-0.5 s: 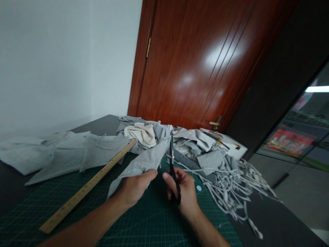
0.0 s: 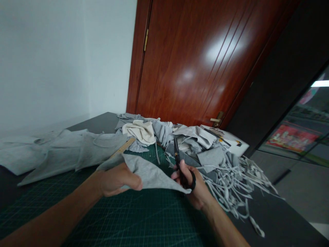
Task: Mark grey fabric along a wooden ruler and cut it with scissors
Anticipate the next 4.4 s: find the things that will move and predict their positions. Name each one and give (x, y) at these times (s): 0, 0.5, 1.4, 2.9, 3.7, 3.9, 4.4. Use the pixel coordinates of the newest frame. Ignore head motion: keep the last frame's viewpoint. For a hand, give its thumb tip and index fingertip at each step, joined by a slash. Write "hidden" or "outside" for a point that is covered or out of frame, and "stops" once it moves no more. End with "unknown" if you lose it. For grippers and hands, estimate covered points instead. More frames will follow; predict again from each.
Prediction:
black tailor scissors: (180, 168) (180, 168) (186, 162) (176, 167) (176, 162) (162, 173) (153, 181)
grey fabric piece: (147, 173) (153, 172) (162, 171) (154, 169) (152, 159) (130, 142) (123, 136)
right hand: (179, 160)/(174, 170) (178, 161)/(173, 177) (177, 162)/(178, 165) (166, 169)/(166, 164) (167, 166)/(170, 166) (154, 189)/(157, 184) (155, 209)/(147, 194)

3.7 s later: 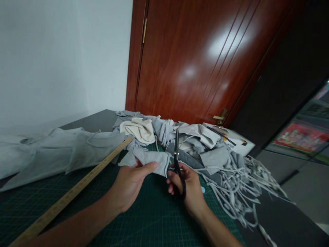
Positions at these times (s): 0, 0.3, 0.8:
black tailor scissors: (177, 165) (161, 178) (150, 189)
grey fabric piece: (151, 161) (125, 143) (115, 136)
left hand: (159, 162)/(159, 159) (139, 144)/(129, 132) (133, 139)/(122, 128)
right hand: (166, 170)/(170, 169) (152, 198)/(156, 189) (150, 228)/(143, 203)

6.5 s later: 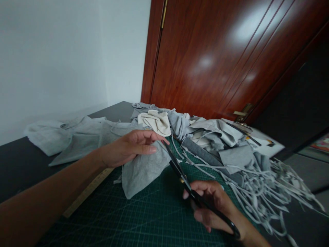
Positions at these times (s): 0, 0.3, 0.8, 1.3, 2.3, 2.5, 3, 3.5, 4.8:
black tailor scissors: (188, 188) (186, 188) (185, 191) stops
grey fabric piece: (144, 169) (142, 171) (134, 172) (130, 176) (133, 174) (133, 174) (132, 176) (133, 176) (118, 172)
left hand: (160, 151)/(161, 148) (159, 150)/(156, 146) (159, 147)/(154, 156) (161, 150)/(150, 161) (143, 154)/(145, 155) (143, 151)/(141, 152) (143, 154)/(141, 150) (143, 155)/(140, 154) (143, 138)/(138, 148)
right hand: (189, 220)/(181, 201) (187, 221)/(181, 203) (189, 228)/(182, 208) (189, 232)/(179, 207) (186, 229)/(180, 212) (185, 229)/(180, 212) (187, 229)/(180, 212) stops

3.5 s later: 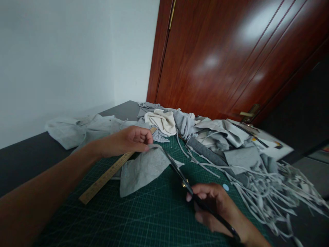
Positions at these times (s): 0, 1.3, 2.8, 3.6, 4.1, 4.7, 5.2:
black tailor scissors: (189, 189) (191, 189) (192, 176) (191, 174) (196, 185) (198, 193) (195, 194)
grey fabric piece: (143, 169) (132, 164) (177, 185) (149, 178) (139, 180) (127, 181) (122, 183)
left hand: (152, 151)/(149, 150) (154, 134)/(149, 143) (173, 156)/(163, 160) (167, 145)/(161, 147) unknown
right hand: (193, 221)/(186, 206) (194, 221)/(187, 204) (177, 196)/(180, 175) (183, 204)/(185, 183) (212, 232)/(190, 192) outside/(193, 200) outside/(191, 202)

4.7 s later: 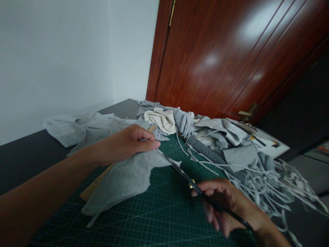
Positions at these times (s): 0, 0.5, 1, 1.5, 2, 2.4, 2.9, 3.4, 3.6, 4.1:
black tailor scissors: (198, 189) (195, 191) (195, 190) (194, 192) (192, 193) (191, 194) (193, 195) (189, 187) (186, 191) (189, 197)
grey fabric piece: (127, 178) (123, 180) (122, 180) (119, 182) (116, 185) (117, 184) (114, 195) (111, 191) (108, 190) (112, 187)
left hand: (162, 144)/(144, 154) (162, 144)/(146, 155) (161, 145)/(145, 157) (162, 148)/(138, 156) (161, 150)/(139, 159) (159, 150)/(142, 159) (158, 150)/(146, 160) (144, 172)/(141, 185) (140, 176)/(134, 190) (152, 155)/(149, 158)
right hand: (224, 246)/(192, 197) outside/(190, 199) (213, 239)/(192, 198) (208, 243)/(193, 207) (208, 244)/(191, 207) (206, 245)/(192, 211) outside/(191, 208) (191, 215)/(187, 191) (192, 206)/(185, 189) (195, 242)/(186, 210)

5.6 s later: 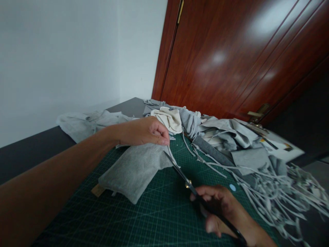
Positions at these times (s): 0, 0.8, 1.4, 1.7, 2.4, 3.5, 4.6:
grey fabric piece: (136, 169) (137, 169) (136, 168) (137, 169) (144, 169) (143, 169) (141, 172)
left hand: (168, 144)/(165, 151) (152, 147)/(155, 145) (160, 141)/(157, 146) (163, 142)/(160, 147) (168, 142)/(165, 147) (168, 142)/(164, 146) (154, 147)/(168, 144)
right hand: (208, 237)/(190, 204) (202, 232)/(191, 205) (206, 239)/(189, 205) outside/(189, 204) outside/(189, 203) (205, 231)/(189, 206) (202, 232)/(189, 209)

